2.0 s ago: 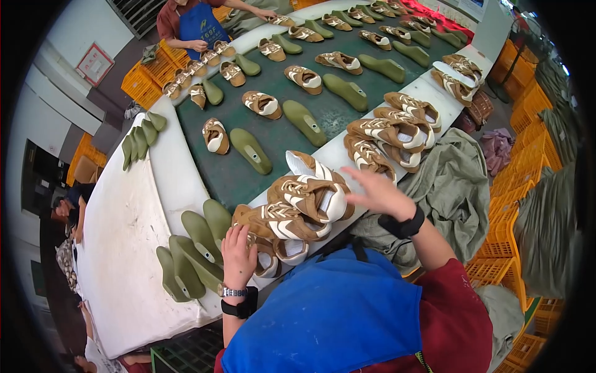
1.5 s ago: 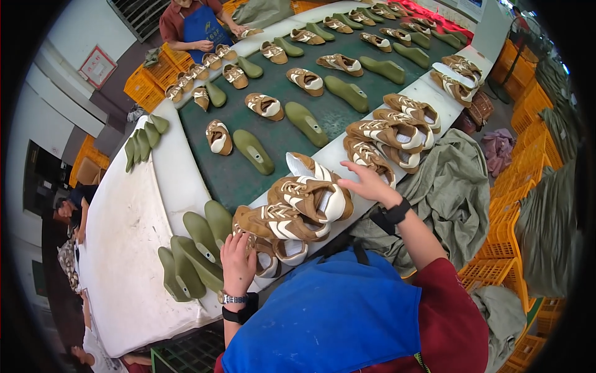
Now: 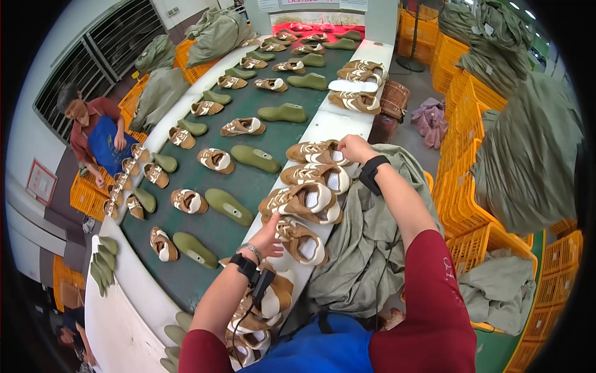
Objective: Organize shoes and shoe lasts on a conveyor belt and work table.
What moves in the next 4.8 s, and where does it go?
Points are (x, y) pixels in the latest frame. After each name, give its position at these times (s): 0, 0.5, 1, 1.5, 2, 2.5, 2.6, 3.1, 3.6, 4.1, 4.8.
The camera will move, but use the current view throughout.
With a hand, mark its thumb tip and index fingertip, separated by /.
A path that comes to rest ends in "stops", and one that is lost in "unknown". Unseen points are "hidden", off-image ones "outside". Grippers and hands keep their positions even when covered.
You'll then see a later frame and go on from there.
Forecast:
bunch of brown and white sneakers: (305, 198) (310, 189) (315, 167) (313, 171) (313, 182) (310, 191) (305, 203) (307, 199) (301, 204) (105, 255) (127, 301)
left hand: (277, 212)/(275, 224) (284, 205)/(292, 216) (277, 194)/(268, 193) (196, 283)/(195, 270) (278, 190)/(275, 206) (294, 199)/(275, 209) (289, 200)/(282, 214) (287, 210)/(270, 217) (296, 210)/(271, 199) (107, 265)/(94, 259) (133, 304)/(134, 312)
right hand: (339, 152)/(338, 149) (340, 169)/(343, 162) (342, 153)/(341, 147) (349, 137)/(343, 133) (341, 156)/(338, 149) (334, 175)/(328, 171) (328, 194)/(324, 188) (333, 189)/(316, 168) (324, 209)/(310, 195) (117, 258)/(100, 245) (124, 283)/(123, 280)

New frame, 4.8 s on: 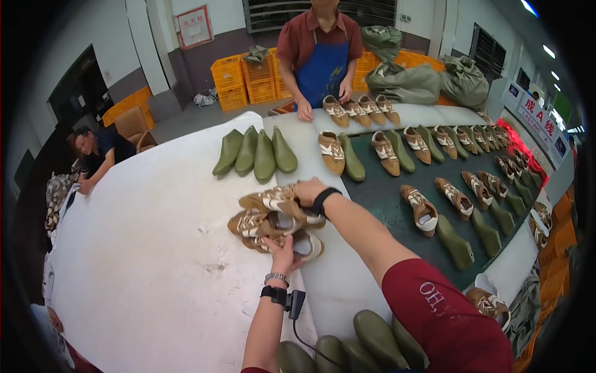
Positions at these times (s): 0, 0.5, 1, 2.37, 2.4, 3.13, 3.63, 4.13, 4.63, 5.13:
bunch of brown and white sneakers: (277, 222) (394, 76) stops
green shoe last: (408, 341) (408, 341) (412, 338) (498, 211) (490, 212) (437, 254) stops
brown and white sneaker: hidden hidden (467, 328) (467, 328) (467, 328) (467, 328) (467, 328) (467, 331) (474, 310) (475, 328)
left hand: (291, 236)/(263, 239) (282, 265)/(266, 248) outside outside/(366, 357) outside/(368, 357) outside/(364, 357) outside/(416, 355) (478, 336)/(494, 322) (479, 325)/(472, 326) (466, 343)/(460, 341)
right hand: (299, 202)/(295, 196) (359, 192)/(351, 173) (434, 365)/(423, 356) (509, 201)/(497, 181) (499, 206)/(490, 188) (461, 245)/(454, 240) unknown

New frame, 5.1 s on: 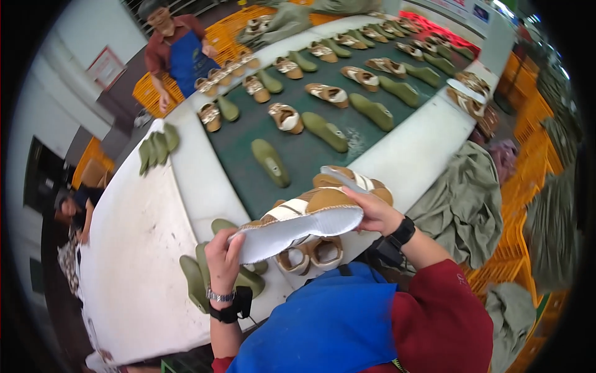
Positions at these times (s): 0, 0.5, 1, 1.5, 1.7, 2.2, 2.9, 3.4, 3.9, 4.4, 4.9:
green shoe last: (229, 235) (229, 235) (229, 235) (229, 235) (229, 235) (229, 235) (229, 235) (229, 235) (224, 254) (236, 245) (238, 245)
brown and white sneaker: (296, 224) (269, 210) (268, 219) (273, 229) (280, 214) (268, 211) (273, 172) (256, 149) (259, 139) stops
left hand: (239, 235)/(236, 234) (224, 225)/(242, 215) (196, 216)/(191, 211) (177, 222)/(188, 228) (182, 220)/(196, 219) (168, 233)/(189, 221) (197, 257)/(202, 249) (213, 290)/(199, 286) (206, 294)/(191, 289) (211, 287)/(196, 286) (251, 266)/(231, 260)
right hand: (345, 188)/(329, 201) (284, 273)/(284, 259) (294, 215)/(275, 225) (299, 216)/(274, 227) (305, 209)/(276, 222) (289, 208)/(263, 220) (248, 188)/(250, 179) (254, 176)/(247, 170) (234, 266)/(227, 249) (247, 251)/(235, 234) (245, 252)/(236, 235)

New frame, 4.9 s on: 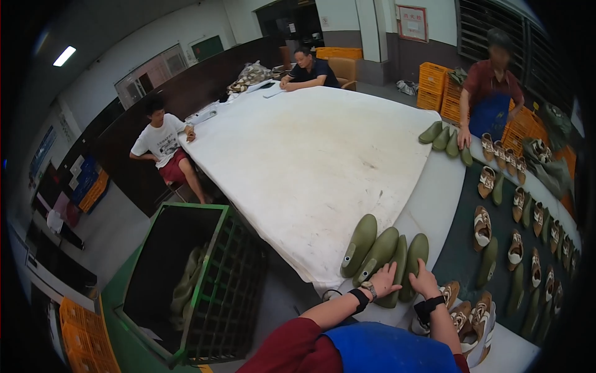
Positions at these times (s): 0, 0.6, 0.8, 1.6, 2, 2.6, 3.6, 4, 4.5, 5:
green shoe last: (414, 265) (418, 262) (421, 266) (456, 245) (449, 246) (466, 260) stops
green shoe last: (395, 271) (396, 268) (396, 262) (405, 265) stops
brown and white sneaker: (479, 320) (479, 320) (479, 320) (479, 320) (479, 320) (477, 320) (452, 317) (468, 283) (454, 277) (448, 298)
left hand: (400, 285)/(397, 263) (395, 281)/(401, 251) (392, 272)/(400, 249) (398, 272)/(400, 264) (395, 271)/(397, 264) (396, 267)/(398, 260) (464, 253)/(462, 262) (453, 285)/(455, 293) (445, 283)/(448, 281) (393, 266)/(390, 241)
right hand: (411, 276)/(421, 259) (411, 274)/(420, 261) (409, 276)/(422, 262) (454, 255)/(465, 240) (441, 262)/(451, 245) (463, 345)/(464, 336) (471, 343)/(457, 341) (428, 329)/(437, 329) (424, 325)/(433, 318) (432, 321)/(438, 317)

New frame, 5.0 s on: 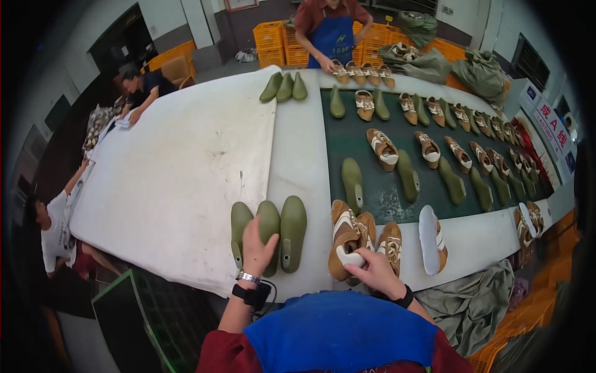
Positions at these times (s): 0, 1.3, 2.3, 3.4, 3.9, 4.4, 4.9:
green shoe last: (292, 233) (292, 233) (288, 231) (282, 227) stops
brown and white sneaker: (346, 240) (333, 140) (320, 146) stops
left hand: (277, 238)/(259, 218) (244, 250)/(239, 239) (255, 237)/(250, 230) (278, 234)/(277, 227) (287, 235)/(276, 228) stops
right hand: (347, 267)/(354, 259) (342, 162)/(337, 150) (285, 246)/(284, 227) (306, 234)/(303, 222) (303, 235)/(302, 226) stops

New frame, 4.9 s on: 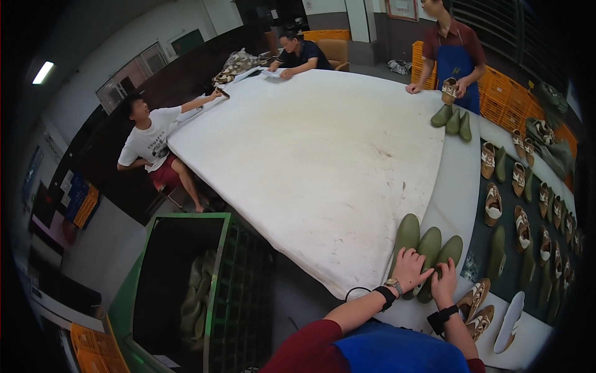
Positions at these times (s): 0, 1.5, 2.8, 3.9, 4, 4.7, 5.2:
left hand: (431, 269)/(423, 257) (353, 325)/(351, 327) (425, 266)/(419, 251) (423, 262)/(416, 250) (423, 261)/(416, 250) (413, 263)/(410, 250) (411, 267)/(409, 252)
right hand: (437, 275)/(440, 267) (435, 274)/(437, 267) (432, 270)/(435, 263) (431, 268)/(433, 261) (430, 269)/(433, 261) (414, 278)/(422, 261) (412, 283)/(418, 267)

